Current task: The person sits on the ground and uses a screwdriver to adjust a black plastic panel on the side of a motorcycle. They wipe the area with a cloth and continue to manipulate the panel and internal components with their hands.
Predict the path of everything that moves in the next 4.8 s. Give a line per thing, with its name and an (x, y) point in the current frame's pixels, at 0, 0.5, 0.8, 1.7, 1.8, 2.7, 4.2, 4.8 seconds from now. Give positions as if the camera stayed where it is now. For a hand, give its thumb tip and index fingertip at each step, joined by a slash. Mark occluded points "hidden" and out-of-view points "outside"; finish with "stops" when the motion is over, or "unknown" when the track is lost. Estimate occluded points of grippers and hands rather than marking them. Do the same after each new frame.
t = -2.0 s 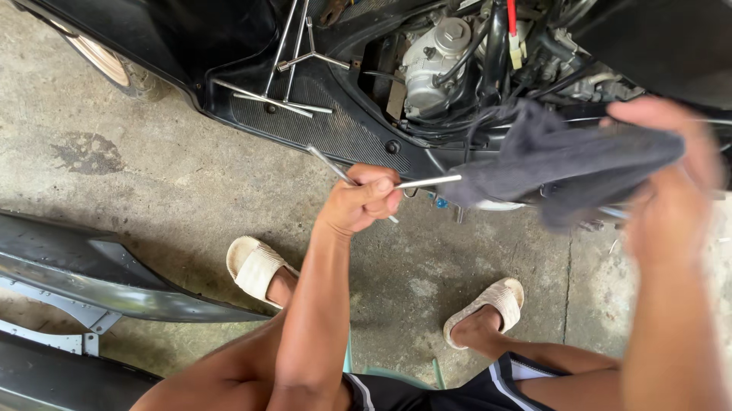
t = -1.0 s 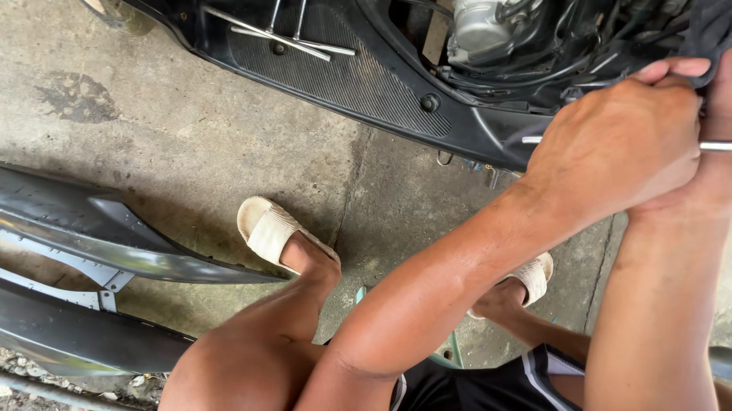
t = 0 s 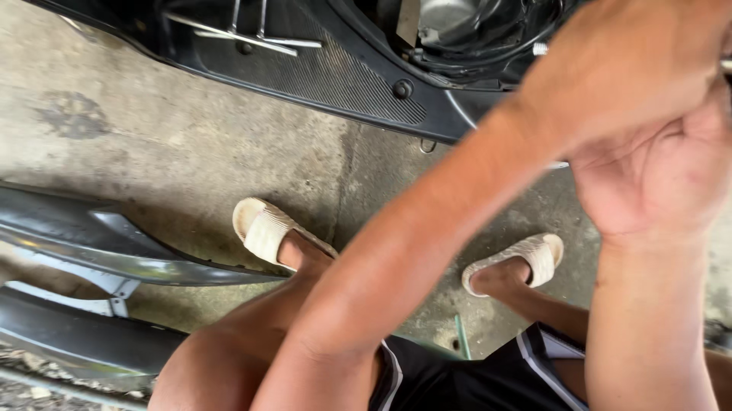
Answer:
dark grey cloth: outside outside (701, 8) (674, 8) (648, 34) (503, 178) (477, 184) (496, 103)
T-handle socket wrench: (725, 66) (591, 84) (654, 46) (643, 80) (641, 110) (267, 11) (334, 11) (334, 11)
left hand: (700, 32)/(697, 17) (592, 79)/(566, 86) (629, 78)/(588, 99) (600, 111)/(570, 121) (582, 144)/(550, 159) (248, 111)/(254, 91) (448, 150)/(476, 112) outside
right hand: (712, 55)/(645, 35) (600, 93)/(560, 72) (600, 113)/(554, 102) (536, 188)/(515, 186) (517, 203)/(505, 200) (540, 205)/(529, 188) (519, 146)/(569, 40) (522, 233)/(513, 194)

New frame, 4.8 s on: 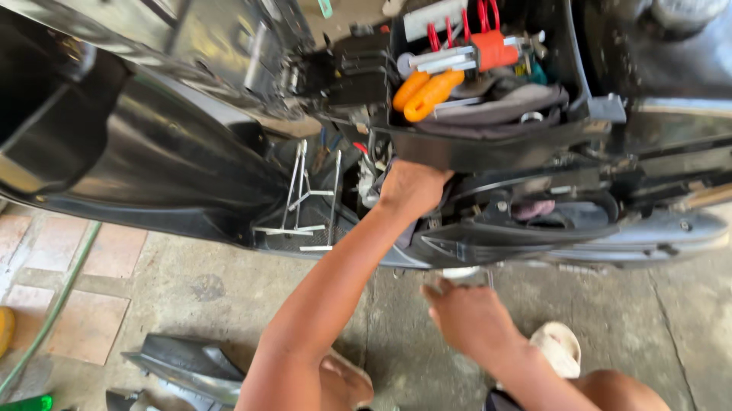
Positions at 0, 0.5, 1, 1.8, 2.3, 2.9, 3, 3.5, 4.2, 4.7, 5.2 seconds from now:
dark grey cloth: (406, 235) (413, 239) (416, 189) (384, 236) (390, 230) (367, 252) (367, 254) (355, 252) (398, 254) (436, 231) (431, 253)
left hand: (445, 175)/(450, 166) (458, 169)/(454, 159) (415, 213)/(412, 196) (378, 228)/(376, 222) (406, 246)/(394, 228) (351, 249)/(355, 241) (352, 250)/(355, 241) (344, 247)/(347, 241) (415, 256)/(396, 248) (460, 233)/(441, 230) (465, 245)/(452, 226)
right hand: (435, 315)/(428, 288) (461, 310)/(459, 280) (557, 279)/(573, 244) (546, 262)/(556, 241) (426, 243)/(438, 204) (535, 238)/(538, 233) (584, 249)/(591, 242) (568, 243)/(577, 238) (574, 264)/(555, 263) (479, 250)/(468, 246) (495, 251)/(486, 246)

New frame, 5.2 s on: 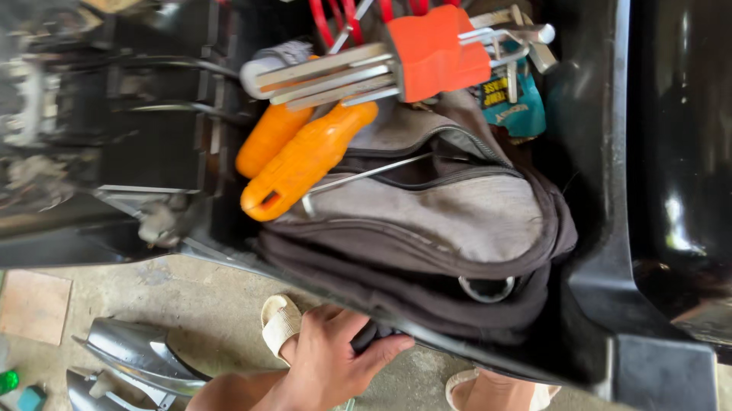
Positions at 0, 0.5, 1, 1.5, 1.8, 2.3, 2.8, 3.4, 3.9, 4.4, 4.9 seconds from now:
dark grey cloth: (366, 335) (363, 329) (360, 324) (320, 389) outside outside stops
black plastic side panel: (478, 329) (477, 328) (476, 327) (441, 366) (443, 349) (450, 353) (451, 355) (446, 351) (453, 346) (450, 367) (446, 368)
left hand: (407, 345)/(390, 306) (377, 338)/(377, 307) (383, 372)/(365, 358) (342, 331)/(330, 322) (236, 385)/(206, 360) (264, 199)/(219, 162) unknown
right hand: (468, 303)/(458, 290) (471, 293)/(457, 278) (509, 331)/(489, 311) (471, 350)/(478, 301) (472, 331)/(486, 285) (461, 337)/(465, 287) (460, 337)/(465, 284) (459, 334)/(465, 282) (462, 332)/(469, 276) (463, 345)/(471, 291) (459, 348)/(469, 294)

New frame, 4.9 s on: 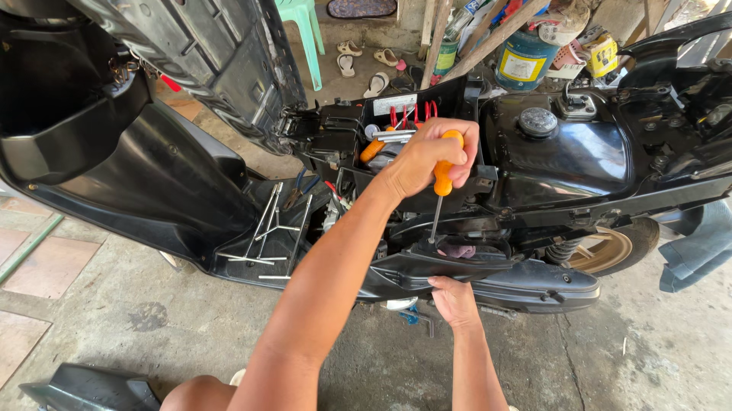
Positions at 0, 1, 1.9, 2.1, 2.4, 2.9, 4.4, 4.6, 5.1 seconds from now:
orange-handled screwdriver: (444, 180) (440, 234) (437, 231) (444, 239) (444, 223) (459, 198) (436, 191) (430, 200) (425, 189)
black plastic side panel: (428, 267) (428, 272) (429, 271) (431, 270) (431, 271) (432, 272) (440, 276) stops
left hand: (463, 158)/(464, 163) (511, 174)/(472, 151) (465, 170)/(479, 144) (464, 187)/(474, 146) (492, 167)/(460, 140) (481, 200)/(483, 154) (466, 171)/(448, 144) (459, 179)/(434, 162) (453, 179)/(426, 145)
right hand: (431, 280)/(436, 253) (431, 284)/(433, 256) (435, 285)/(433, 259) (436, 282)/(434, 256) (438, 283)/(435, 256) (435, 283)/(433, 256) (432, 291)/(421, 261) (430, 290)/(423, 261) (437, 318)/(438, 307)

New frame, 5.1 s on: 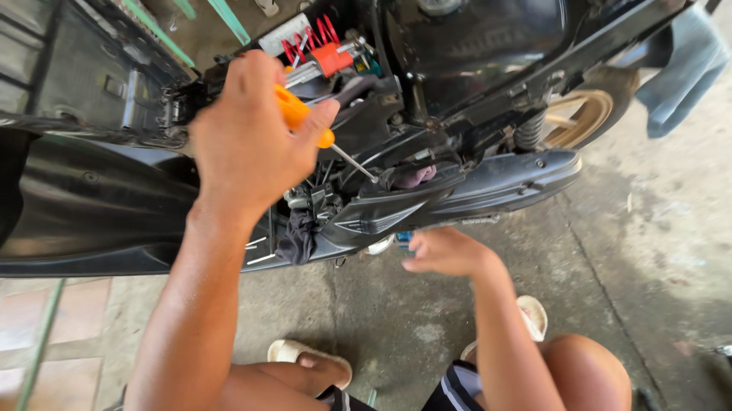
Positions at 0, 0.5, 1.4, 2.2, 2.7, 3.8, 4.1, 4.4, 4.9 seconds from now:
orange-handled screwdriver: (317, 131) (272, 155) (360, 188) (370, 182) (326, 99) (343, 219) (342, 219) (344, 216) (355, 213)
left hand: (331, 111)/(275, 80) (281, 142)/(250, 133) (377, 183)/(374, 177) (381, 186)/(373, 176) (336, 108)/(322, 104) (360, 217)/(353, 190) (360, 215)/(352, 189) (361, 212)/(355, 187) (368, 216)/(367, 183)
right hand: (405, 254)/(405, 242) (392, 181)/(389, 170) (396, 186)/(389, 176) (394, 187)/(391, 174) (402, 183)/(405, 175) (467, 177)/(443, 175) (464, 177)/(444, 169) (463, 179)/(463, 177) (454, 180)/(450, 183)

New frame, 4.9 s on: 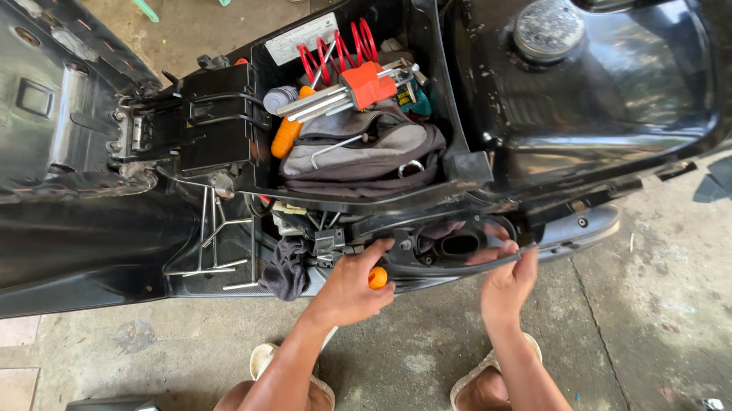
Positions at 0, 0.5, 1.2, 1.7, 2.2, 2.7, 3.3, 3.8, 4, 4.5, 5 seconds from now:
orange-handled screwdriver: (376, 277) (378, 282) (313, 280) (230, 311) (330, 286) (343, 286) (339, 295) (341, 296) (343, 295) (343, 294) (338, 293)
left hand: (394, 283)/(393, 236) (386, 289)/(390, 251) (331, 280)/(333, 262) (182, 319)/(189, 317) (328, 300)/(332, 269) (344, 294)/(348, 269) (342, 298)/(345, 278) (343, 302)/(342, 278) (345, 301)/(345, 279) (345, 299)/(346, 276) (339, 296)/(341, 275)
right hand: (508, 247)/(496, 241) (467, 228)/(471, 225) (466, 214)/(501, 217) (465, 215)/(492, 209) (468, 217)/(503, 208) (471, 216)/(494, 211) (483, 213)/(492, 219) stops

